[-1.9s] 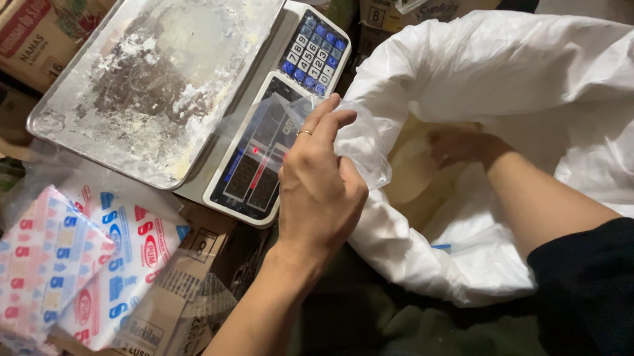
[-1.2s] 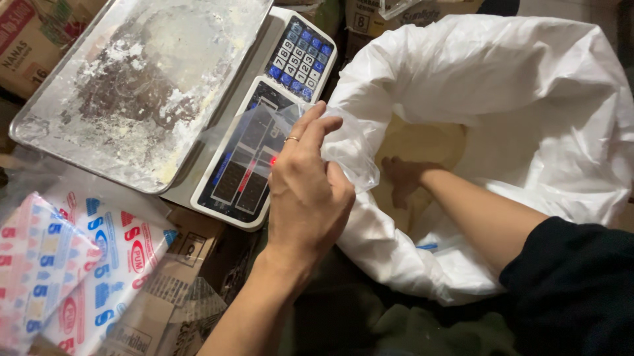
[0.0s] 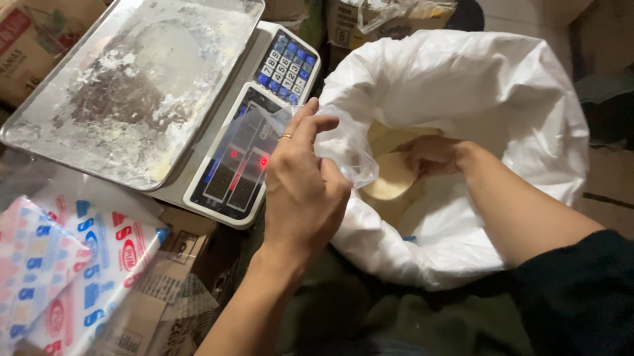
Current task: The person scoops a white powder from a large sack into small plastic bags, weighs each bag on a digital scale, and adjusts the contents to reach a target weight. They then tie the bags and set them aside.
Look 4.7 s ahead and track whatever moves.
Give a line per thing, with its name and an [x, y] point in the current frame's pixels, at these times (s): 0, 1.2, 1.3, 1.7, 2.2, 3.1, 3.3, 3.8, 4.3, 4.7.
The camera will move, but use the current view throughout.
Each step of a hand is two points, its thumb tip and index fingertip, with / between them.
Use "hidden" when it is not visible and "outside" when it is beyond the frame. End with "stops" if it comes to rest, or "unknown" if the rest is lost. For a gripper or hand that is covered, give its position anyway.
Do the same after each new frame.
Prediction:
small clear plastic bag: [322, 146] [437, 159] [444, 157] [476, 129] [488, 146] [486, 155] [494, 162] [501, 175] [432, 188] [416, 195]
translucent plastic scoop: [392, 175] [558, 80] [576, 72] outside outside hidden hidden hidden hidden [484, 151]
left hand: [316, 162]/[328, 123] [481, 106]/[476, 102] [487, 102]/[485, 99] [550, 34]/[545, 51] [573, 29]/[554, 42] [595, 6]/[574, 31] [603, 12]/[584, 34] [589, 50]/[592, 31] [452, 101]/[482, 63] [383, 150]/[424, 100]
right hand: [412, 170]/[385, 158] [617, 53]/[628, 13] [628, 43]/outside outside outside unknown

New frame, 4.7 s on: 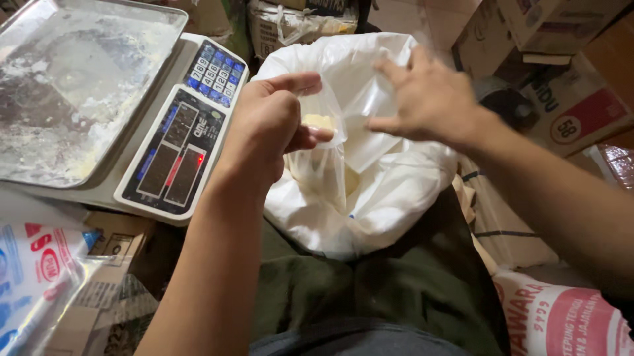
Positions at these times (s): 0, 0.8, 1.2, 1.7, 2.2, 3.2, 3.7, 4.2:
small clear plastic bag: [322, 158] [278, 136] [272, 130] [283, 131] [282, 142] [286, 162] [311, 167] [342, 165]
translucent plastic scoop: [374, 124] [346, 151] [343, 154] hidden hidden [340, 152] [366, 94] [406, 80]
left hand: [287, 121]/[316, 82] [235, 134]/[276, 96] [237, 124]/[271, 92] [251, 125]/[282, 99] [245, 137]/[279, 104] [230, 166]/[262, 123] [280, 138]/[298, 96] [338, 97]/[355, 87]
right hand: [366, 132]/[381, 63] [336, 130]/[373, 126] [333, 135]/[367, 112] [315, 154]/[323, 126] [297, 184]/[283, 163] [365, 154]/[345, 138] [406, 97]/[387, 79] [429, 53]/[433, 29]

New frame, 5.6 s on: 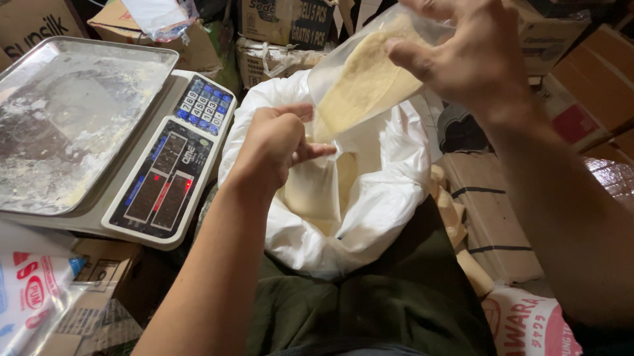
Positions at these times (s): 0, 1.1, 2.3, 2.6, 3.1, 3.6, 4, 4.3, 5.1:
small clear plastic bag: [314, 186] [295, 186] [319, 205] [320, 201] [328, 201] [322, 186] [326, 173] [323, 119] [124, 118]
translucent plastic scoop: [371, 77] [344, 199] [341, 217] hidden hidden hidden hidden hidden hidden
left hand: [298, 142]/[313, 110] [266, 172]/[285, 138] [298, 186]/[298, 177] [297, 181]/[286, 183] [307, 171]/[305, 172] [311, 140]/[312, 139] [302, 124]/[310, 122] [276, 88]/[286, 87] [11, 66]/[30, 59]
right hand: [387, 45]/[412, 2] [353, 172]/[324, 159] [328, 175]/[326, 161] [338, 170]/[334, 154] [364, 181]/[354, 165] [374, 171]/[350, 191] [345, 159]/[298, 183] [334, 107]/[297, 155] [85, 74]/[59, 85]

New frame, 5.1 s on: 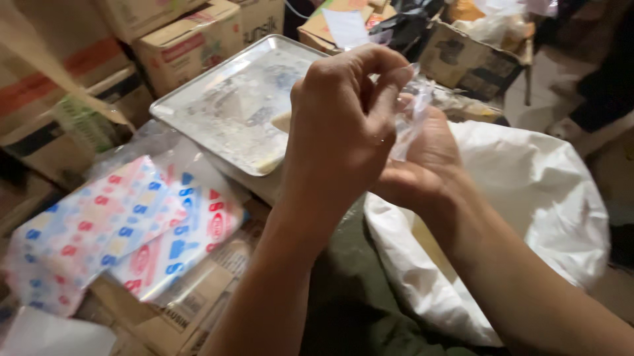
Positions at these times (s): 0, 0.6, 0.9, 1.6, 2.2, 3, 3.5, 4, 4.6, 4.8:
small clear plastic bag: [404, 124] [318, 109] [306, 113] [261, 100] [259, 107] [260, 112] [266, 117] stops
left hand: [396, 73]/[401, 71] [277, 57]/[281, 58] [263, 59]/[268, 61] [257, 105]/[261, 108] [254, 127]/[250, 128] [263, 137]/[240, 133] [265, 136]/[247, 132] [337, 177]/[334, 180] [368, 231]/[360, 205] [362, 215]/[353, 195]
right hand: [385, 82]/[374, 87] [299, 78]/[272, 78] [280, 83]/[246, 85] [282, 104]/[267, 109] [303, 125]/[314, 122] [399, 125]/[403, 119] [429, 147]/[430, 142] [430, 276]/[434, 275] [385, 295]/[390, 298] [386, 296]/[392, 298]

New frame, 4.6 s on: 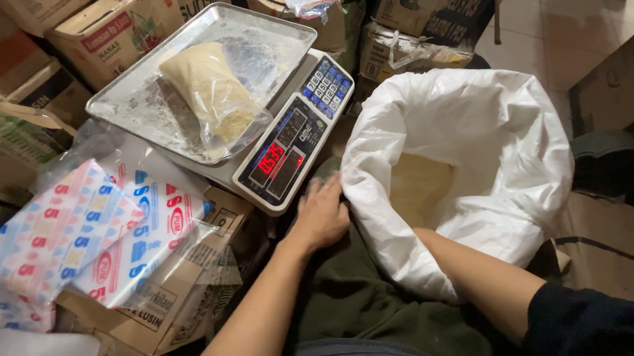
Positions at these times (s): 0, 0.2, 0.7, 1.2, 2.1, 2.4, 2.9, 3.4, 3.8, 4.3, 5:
small clear plastic bag: [211, 94] [211, 94] [211, 94] [211, 94] [202, 84] [199, 81] [207, 92] stops
blue plastic spoon: hidden hidden hidden [425, 180] [251, 128] [230, 123] [240, 124] [245, 138] [252, 146] [374, 146] [461, 127]
left hand: [342, 201]/[332, 175] [333, 186]/[323, 165] [319, 202]/[299, 220] [320, 194]/[306, 195] [206, 132]/[192, 122] [196, 123]/[194, 122] [179, 137]/[163, 115] [174, 147]/[157, 130] [173, 146]/[157, 130] [189, 145]/[172, 129] [203, 143]/[190, 131]
right hand: [372, 259]/[379, 260] [373, 259]/[381, 260] [410, 234]/[416, 231] [463, 195]/[451, 186] [293, 116]/[292, 118] [256, 117]/[258, 120] [266, 134]/[258, 124] [273, 156]/[266, 144] [286, 168]/[276, 154] [432, 192]/[417, 175] [505, 174]/[497, 155]

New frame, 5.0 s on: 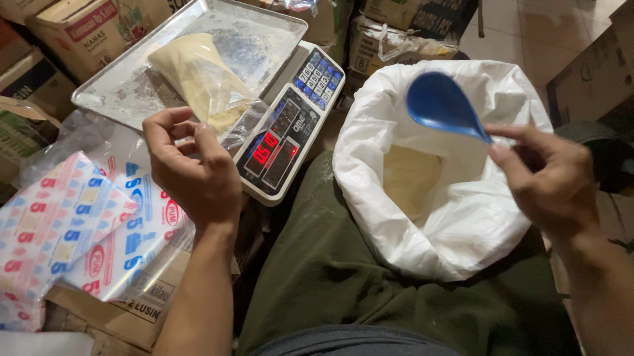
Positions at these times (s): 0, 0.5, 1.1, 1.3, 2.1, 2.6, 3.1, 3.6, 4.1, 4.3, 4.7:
small clear plastic bag: [203, 84] [203, 84] [203, 84] [203, 84] [203, 84] [203, 84] [203, 84] [203, 84] [203, 84] [203, 84] [190, 77]
blue plastic spoon: [448, 109] [256, 126] [214, 103] [231, 109] [353, 111] [450, 151] [443, 121] [343, 142] hidden hidden hidden
left hand: [200, 126]/[187, 114] [194, 131]/[186, 122] [183, 131]/[175, 124] [181, 132]/[172, 124] [203, 128]/[193, 120] [223, 129]/[211, 119] [189, 134]/[174, 122] [205, 147]/[182, 135] [217, 135]/[172, 124] [225, 134]/[173, 129] [202, 128]/[192, 137]
right hand: [489, 151]/[481, 135] [311, 124]/[298, 126] [248, 102]/[245, 100] [275, 119]/[266, 113] [420, 152]/[405, 140] [502, 182]/[493, 168] [496, 155]/[490, 143] [417, 144]/[415, 138] [393, 188]/[397, 179] [297, 136]/[305, 110] [248, 110]/[267, 133]

